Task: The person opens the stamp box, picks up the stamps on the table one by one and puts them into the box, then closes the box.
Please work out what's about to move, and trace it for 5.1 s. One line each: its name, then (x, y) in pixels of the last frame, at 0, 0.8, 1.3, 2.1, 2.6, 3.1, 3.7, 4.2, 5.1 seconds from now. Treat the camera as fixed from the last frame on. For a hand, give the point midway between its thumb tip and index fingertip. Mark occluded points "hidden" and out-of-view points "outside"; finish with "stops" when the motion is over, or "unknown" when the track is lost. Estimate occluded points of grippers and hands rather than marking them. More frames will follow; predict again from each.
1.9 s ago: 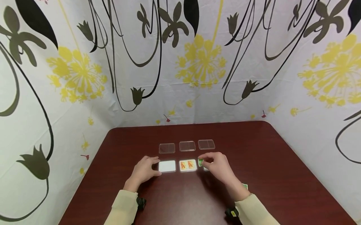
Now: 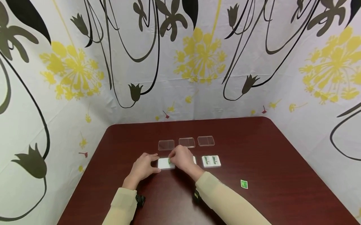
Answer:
right hand: (173, 159) (173, 160) (174, 160) (176, 153) (188, 153) (220, 155) (245, 174) (245, 178) (247, 181)

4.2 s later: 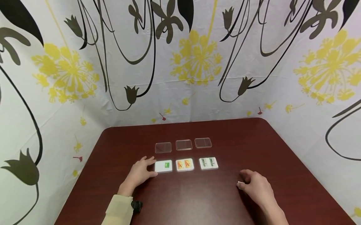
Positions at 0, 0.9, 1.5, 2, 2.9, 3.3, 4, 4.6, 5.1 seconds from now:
green postage stamp: (241, 184) (241, 183) (240, 183) (233, 176) (221, 165) (207, 160) (179, 154) (162, 160) (160, 165)
right hand: (242, 179) (244, 182) (242, 184) (241, 184) (224, 165) (209, 160) (183, 153) (166, 158) (163, 163)

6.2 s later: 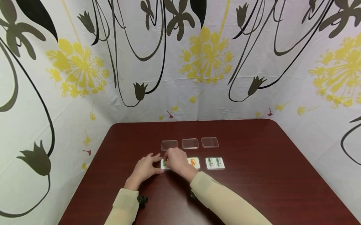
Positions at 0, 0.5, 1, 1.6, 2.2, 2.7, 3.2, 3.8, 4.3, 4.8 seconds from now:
clear plastic box lid: (169, 144) (169, 144) (169, 144) (169, 144) (171, 146) (171, 145) (169, 144) (170, 151) (169, 160) (169, 163)
left hand: (166, 163) (166, 163) (165, 153) (168, 144) (169, 146) (169, 145) (168, 145) (168, 154) (167, 162) (168, 165)
right hand: (169, 160) (169, 152) (172, 144) (175, 145) (177, 146) (177, 146) (177, 146) (177, 154) (177, 162) (177, 165)

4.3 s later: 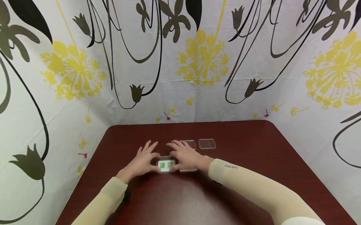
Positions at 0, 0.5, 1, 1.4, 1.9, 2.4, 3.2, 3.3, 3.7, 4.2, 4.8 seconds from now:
left hand: (164, 165) (165, 168) (165, 167) (165, 167) (165, 167) (165, 166) (165, 165) (164, 164) (166, 150) (177, 141) (186, 146)
right hand: (174, 164) (174, 167) (174, 167) (174, 167) (174, 168) (174, 168) (173, 165) (174, 161) (183, 149) (192, 144) (195, 143)

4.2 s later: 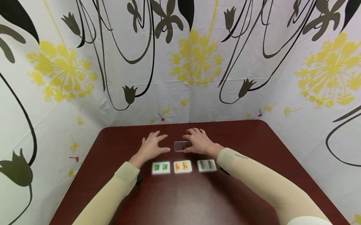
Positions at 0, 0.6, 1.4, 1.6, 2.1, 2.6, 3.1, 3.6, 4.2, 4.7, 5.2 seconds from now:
clear plastic box lid: (182, 146) (182, 146) (182, 147) (182, 147) (181, 146) (181, 150) (181, 159) (182, 167) stops
left hand: (171, 142) (181, 147) (180, 146) (180, 147) (180, 146) (179, 152) (179, 161) (180, 168) stops
right hand: (186, 145) (190, 144) (190, 146) (190, 146) (190, 146) (189, 151) (190, 160) (191, 167) stops

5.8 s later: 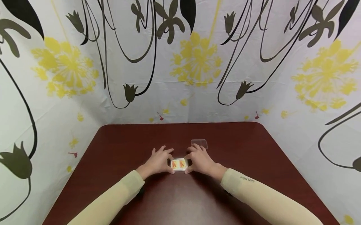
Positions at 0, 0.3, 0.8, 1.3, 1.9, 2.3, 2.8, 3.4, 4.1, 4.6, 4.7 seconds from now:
left hand: (178, 167) (177, 166) (178, 161) (186, 146) (196, 141) (197, 142) (197, 144) (198, 144) (197, 145) stops
right hand: (187, 166) (187, 166) (187, 160) (195, 150) (206, 144) (209, 144) (208, 145) (208, 145) (207, 145) (208, 146) (208, 147)

